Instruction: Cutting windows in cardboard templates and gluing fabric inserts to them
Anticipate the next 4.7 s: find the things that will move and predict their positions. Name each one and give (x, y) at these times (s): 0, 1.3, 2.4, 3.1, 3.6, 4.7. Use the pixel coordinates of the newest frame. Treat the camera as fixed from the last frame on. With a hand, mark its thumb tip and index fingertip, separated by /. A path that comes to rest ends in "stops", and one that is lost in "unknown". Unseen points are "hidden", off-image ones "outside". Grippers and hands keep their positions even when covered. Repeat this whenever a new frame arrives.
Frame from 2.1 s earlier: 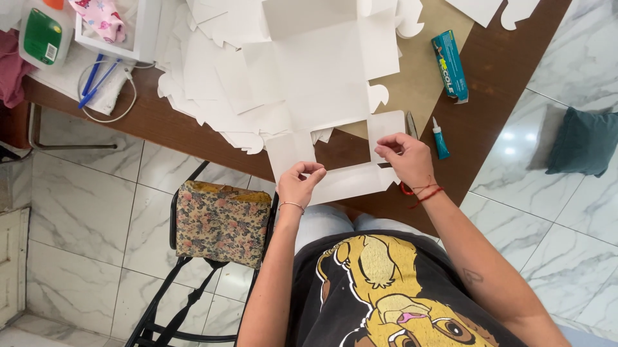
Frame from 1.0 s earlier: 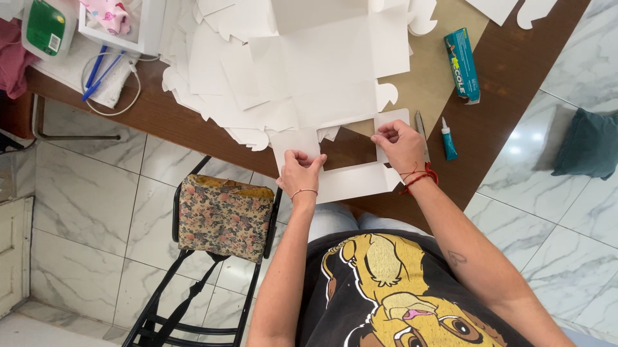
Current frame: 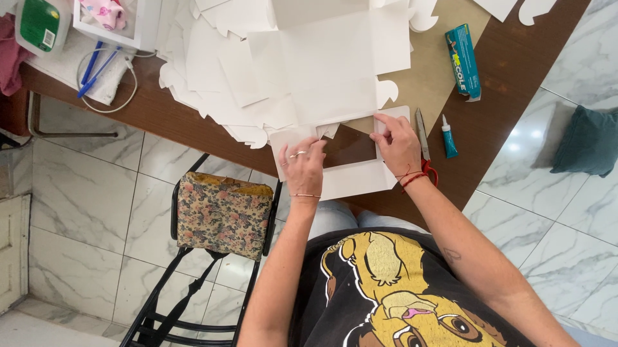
left hand: (324, 155)/(323, 144) (329, 158)/(325, 133) (322, 171)/(323, 133) (321, 170)/(324, 134) (322, 169)/(322, 135) (321, 147)/(325, 133)
right hand: (372, 134)/(376, 118) (363, 146)/(370, 118) (369, 155)/(366, 116) (367, 156)/(365, 116) (367, 158)/(363, 116) (361, 141)/(355, 121)

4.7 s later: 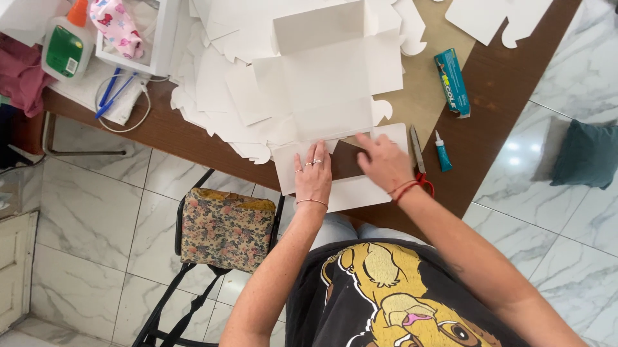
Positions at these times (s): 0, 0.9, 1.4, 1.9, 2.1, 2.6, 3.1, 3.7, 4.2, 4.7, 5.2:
white cloth: hidden hidden hidden hidden hidden hidden outside outside (298, 212) (323, 171) (317, 161)
left hand: (322, 161)/(325, 149) (322, 166)/(324, 151) (322, 164)/(325, 148) (322, 164)/(324, 148) (322, 164)/(324, 149) (336, 175)/(329, 173) outside outside (196, 157)/(244, 125) (280, 223)/(284, 193) (280, 179)/(272, 158)
right hand: (360, 155)/(353, 137) (331, 152)/(315, 145) (373, 151)/(358, 137) (392, 188)/(375, 167) (392, 190)/(376, 173) (374, 181)/(372, 177) (359, 160)/(356, 157) (263, 118)/(259, 112) (327, 165)/(320, 162) (379, 123)/(365, 124) (372, 121)/(347, 116)

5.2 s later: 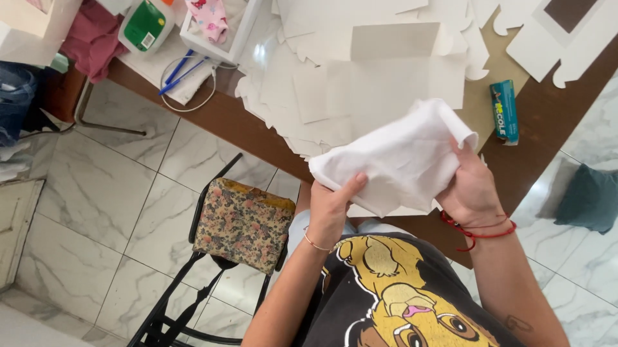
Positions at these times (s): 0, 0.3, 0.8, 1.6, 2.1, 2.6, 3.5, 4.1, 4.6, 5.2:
white cloth: (398, 162) (398, 162) (443, 159) (392, 137) (391, 141) (431, 170) (368, 184) (304, 152) (176, 66) (180, 70)
left hand: (364, 173)/(349, 154) (359, 221)/(364, 193) (383, 211)/(381, 213) (369, 181)/(371, 173) (370, 177)/(371, 171) (371, 172)/(371, 173) (349, 160)/(363, 157) (311, 165)/(297, 154) (237, 104)/(180, 88) (370, 189)/(370, 156)
right hand: (459, 132)/(429, 125) (467, 132)/(446, 120) (494, 144)/(497, 121) (366, 153)/(367, 154) (375, 151)/(371, 157) (427, 180)/(424, 178) (373, 181)/(379, 173) (391, 168)/(401, 169) (432, 172)/(439, 172) (398, 183)/(403, 153)

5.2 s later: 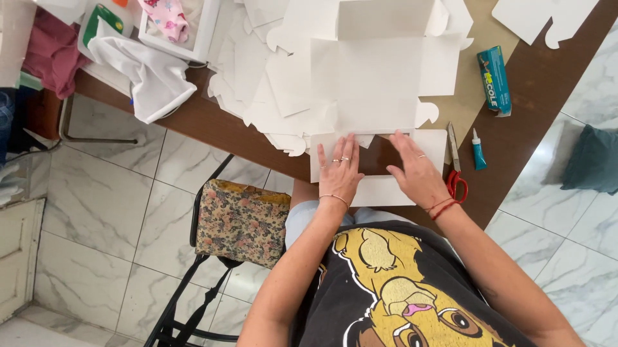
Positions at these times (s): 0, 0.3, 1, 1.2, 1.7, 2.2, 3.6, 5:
white cloth: (145, 75) (145, 75) (145, 75) (145, 75) (145, 75) (145, 75) (270, 194) (216, 83)
left hand: (361, 176)/(357, 142) (360, 171)/(355, 141) (357, 176)/(355, 143) (352, 175)/(353, 144) (349, 164)/(357, 140) (320, 155)/(322, 140) (205, 169)/(252, 171) (348, 174)/(350, 136)
right hand: (387, 167)/(390, 135) (369, 153)/(363, 128) (427, 190)/(414, 165) (425, 193)/(408, 169) (447, 178)/(443, 154) (434, 166)/(434, 150) (295, 257)/(284, 216) (368, 175)/(375, 171)

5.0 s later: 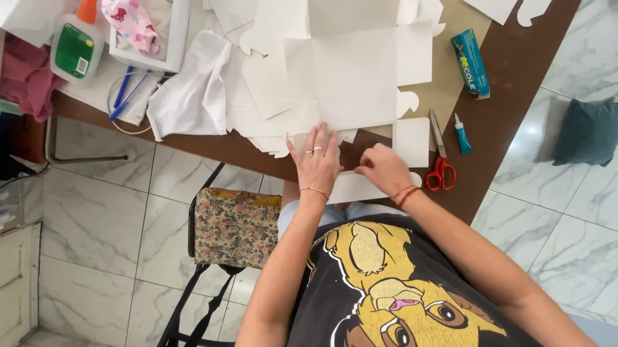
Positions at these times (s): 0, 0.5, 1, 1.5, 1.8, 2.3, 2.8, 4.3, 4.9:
white cloth: (195, 92) (195, 92) (195, 92) (195, 92) (195, 92) (195, 92) (219, 100) (429, 182) (439, 198)
left hand: (337, 171)/(334, 132) (336, 171)/(332, 133) (337, 171)/(332, 133) (345, 173)/(331, 132) (345, 173)/(332, 132) (295, 142)/(294, 128) (250, 125)/(245, 122) (341, 168)/(335, 162) (341, 168)/(338, 164)
right hand: (356, 169)/(363, 165) (361, 169)/(371, 167) (379, 166)/(384, 167) (358, 168)/(366, 168) (359, 168)/(367, 166) (367, 157)/(367, 157) (389, 138)/(386, 126) (367, 174)/(374, 171) (405, 165)/(409, 161)

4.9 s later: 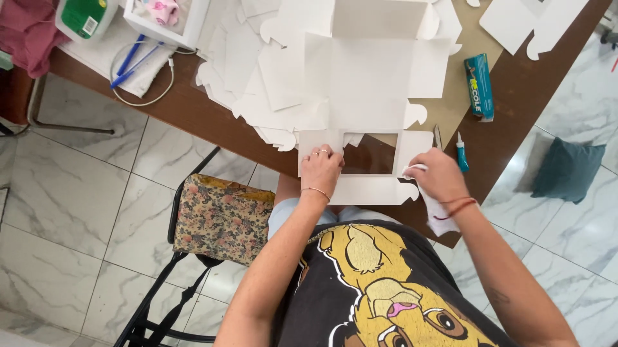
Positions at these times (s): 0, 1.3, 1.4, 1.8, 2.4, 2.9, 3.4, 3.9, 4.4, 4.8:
white cardboard box template with window: (370, 93) (370, 93) (370, 93) (370, 93) (370, 93) (370, 93) (370, 93) (370, 93) (371, 93) (419, 76)
white cloth: (435, 207) (431, 189) (427, 180) (395, 169) (406, 144) (442, 196) (415, 201) (244, 137) (262, 107) (263, 110)
left hand: (341, 168)/(339, 164) (376, 206)/(384, 180) (366, 213)/(368, 190) (352, 202)/(354, 178) (368, 210)/(352, 178) (362, 204)/(354, 183) (326, 179)/(329, 170) (261, 133)/(241, 125) (299, 152)/(285, 142) (311, 152)/(299, 143)
right hand: (405, 172)/(409, 169) (426, 165)/(443, 164) (420, 149)/(430, 141) (334, 164)/(336, 158) (389, 127)/(399, 123) (395, 177)/(399, 173) (401, 166)/(396, 166) (441, 155)/(447, 146) (421, 148)/(426, 144) (493, 132)/(494, 130)

